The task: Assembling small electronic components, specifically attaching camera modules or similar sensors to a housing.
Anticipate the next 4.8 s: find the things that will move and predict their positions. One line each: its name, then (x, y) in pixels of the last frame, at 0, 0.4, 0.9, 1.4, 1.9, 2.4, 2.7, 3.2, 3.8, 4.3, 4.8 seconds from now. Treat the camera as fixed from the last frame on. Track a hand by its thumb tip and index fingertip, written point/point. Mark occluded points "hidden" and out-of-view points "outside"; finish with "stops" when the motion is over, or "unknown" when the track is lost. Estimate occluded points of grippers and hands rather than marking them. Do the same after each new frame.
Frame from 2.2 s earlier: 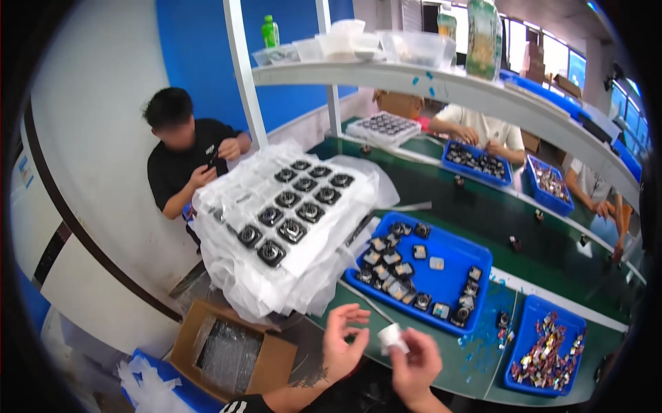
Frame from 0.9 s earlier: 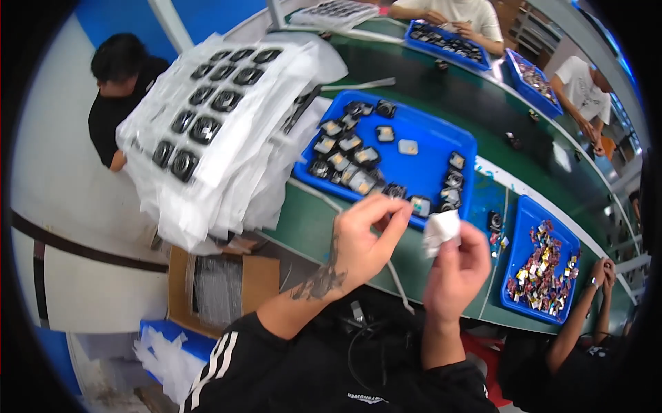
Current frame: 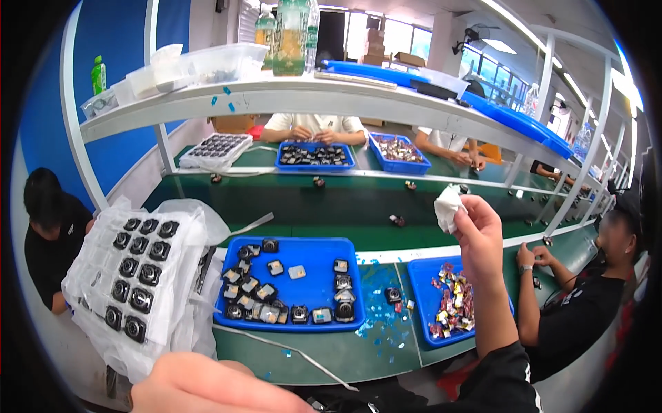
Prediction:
crumpled white tissue: (448, 209) (462, 86) (410, 90) hidden hidden hidden hidden hidden hidden hidden hidden
black square watch housing: (393, 295) (393, 295) (393, 295) (393, 295) (393, 296) (386, 279) (366, 276) (369, 273) (375, 287) stops
red circuit board with battery: (402, 307) (402, 307) (402, 307) (402, 307) (402, 307) (402, 307) (399, 309) (405, 303) (396, 300) (388, 301) (386, 308)
right hand: (456, 212)/(450, 203) (474, 88)/(475, 80) (428, 81)/(429, 74) (363, 281)/(354, 273) (397, 309)/(392, 290) (399, 292)/(402, 289) (406, 324)/(412, 319) (409, 304)/(407, 298) (403, 296)/(398, 284) (408, 293)/(408, 284) (395, 298)/(398, 293)

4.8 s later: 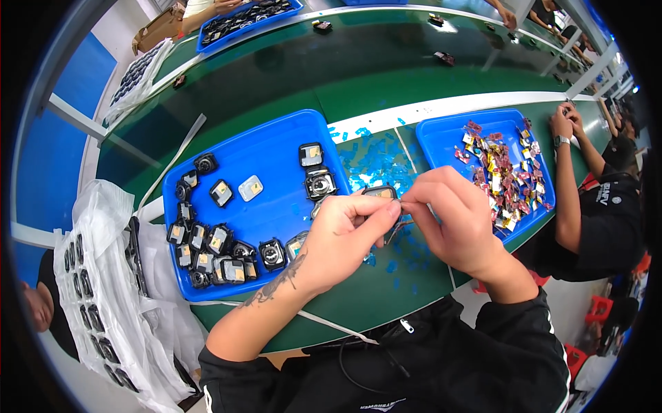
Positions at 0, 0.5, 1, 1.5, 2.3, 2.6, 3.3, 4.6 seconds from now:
black square watch housing: (380, 197) (377, 197) (374, 189) (368, 187) (378, 193) (394, 210) (418, 263) (405, 197)
red circuit board with battery: (396, 221) (395, 221) (422, 203) (404, 219) (410, 214) (451, 202) (433, 216) (401, 215)
left hand: (400, 213)/(407, 221) (392, 200)/(408, 207) (391, 204)/(404, 201) (374, 188)/(380, 165) (374, 188)/(382, 176) (390, 211)/(398, 196) (402, 260)/(418, 252) (393, 220)/(395, 180)
right hand: (409, 203)/(413, 196) (428, 207)/(420, 195) (420, 210)/(429, 194) (407, 219)/(416, 206) (427, 211)/(423, 205) (457, 203)/(454, 194) (441, 213)/(433, 210) (413, 210)/(411, 201)

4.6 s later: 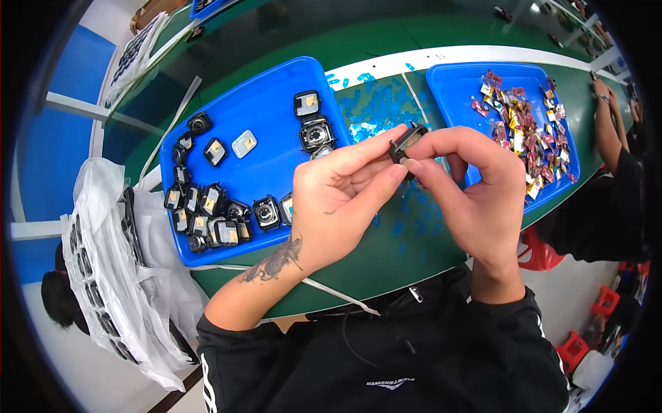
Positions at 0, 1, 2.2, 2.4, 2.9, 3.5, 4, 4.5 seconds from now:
black square watch housing: (410, 144) (423, 160) (410, 162) (410, 169) (409, 176) (406, 157) (309, 159) (346, 155)
red circuit board with battery: (408, 167) (417, 192) (427, 193) (429, 197) (435, 178) (417, 184) hidden hidden
left hand: (398, 174)/(401, 126) (404, 180)/(410, 137) (400, 200)/(414, 171) (404, 202)/(416, 182) (408, 200)/(419, 176) (385, 170)/(403, 139) (304, 170)/(311, 149) (350, 165)/(348, 153)
right hand: (422, 163)/(420, 151) (423, 172)/(462, 169) (445, 191)/(449, 176) (448, 185)/(447, 179) (435, 186)/(447, 165) (435, 196)/(444, 190) (382, 233)/(386, 217) (418, 209)/(419, 202)

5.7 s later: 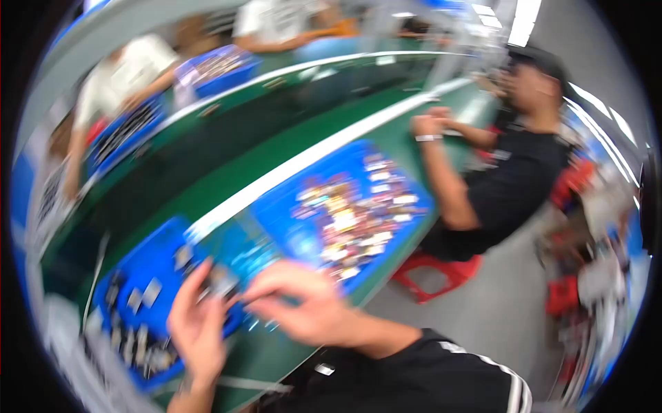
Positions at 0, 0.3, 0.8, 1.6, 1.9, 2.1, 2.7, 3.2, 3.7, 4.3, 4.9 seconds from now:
black square watch housing: (219, 284) (232, 271) (226, 267) (231, 269) (235, 269) (234, 270) (229, 269) (236, 277) (225, 276) stops
red circuit board with battery: (234, 300) hidden hidden hidden hidden hidden hidden hidden (237, 297) (246, 283) (234, 279)
left hand: (220, 302)/(205, 267) (234, 293)/(220, 257) (229, 289)/(218, 256) (236, 292)/(223, 260) (240, 295)/(226, 261) (239, 296)/(225, 262) (236, 293)/(221, 260) (234, 299)/(225, 267) (214, 281)/(213, 262) (221, 285)/(211, 269) (222, 287)/(208, 272)
right hand: (252, 309)/(253, 298) (241, 284)/(238, 277) (235, 277)/(230, 270) (237, 276)/(233, 273) (242, 277)/(239, 273) (243, 279)/(238, 275) (239, 279)/(234, 273) (235, 280)/(245, 260) (254, 273)/(235, 251) (250, 287)/(248, 276) (241, 286)/(245, 276)

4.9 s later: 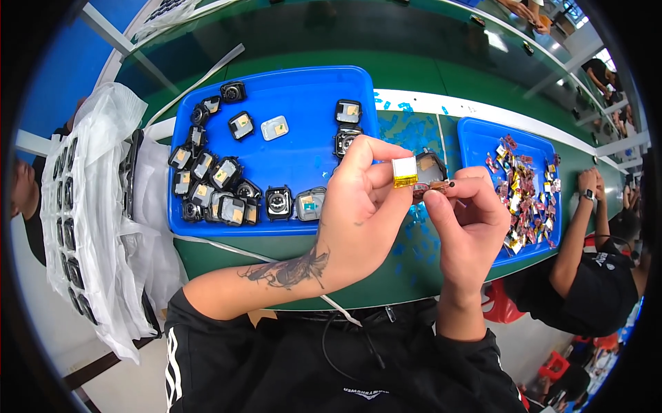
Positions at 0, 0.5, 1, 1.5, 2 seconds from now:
black square watch housing: (426, 172) (430, 176) (427, 176) (429, 175) (432, 96)
red circuit board with battery: (427, 186) (425, 185) (418, 179) (418, 178) (422, 106)
left hand: (407, 186)/(403, 157) (411, 185)/(405, 160) (410, 180)/(399, 151) (413, 168)/(405, 144) (357, 130)/(345, 99)
right hand: (423, 198)/(439, 192) (422, 192)/(449, 161) (419, 191)/(441, 158) (429, 186)/(449, 152) (431, 105)/(429, 83)

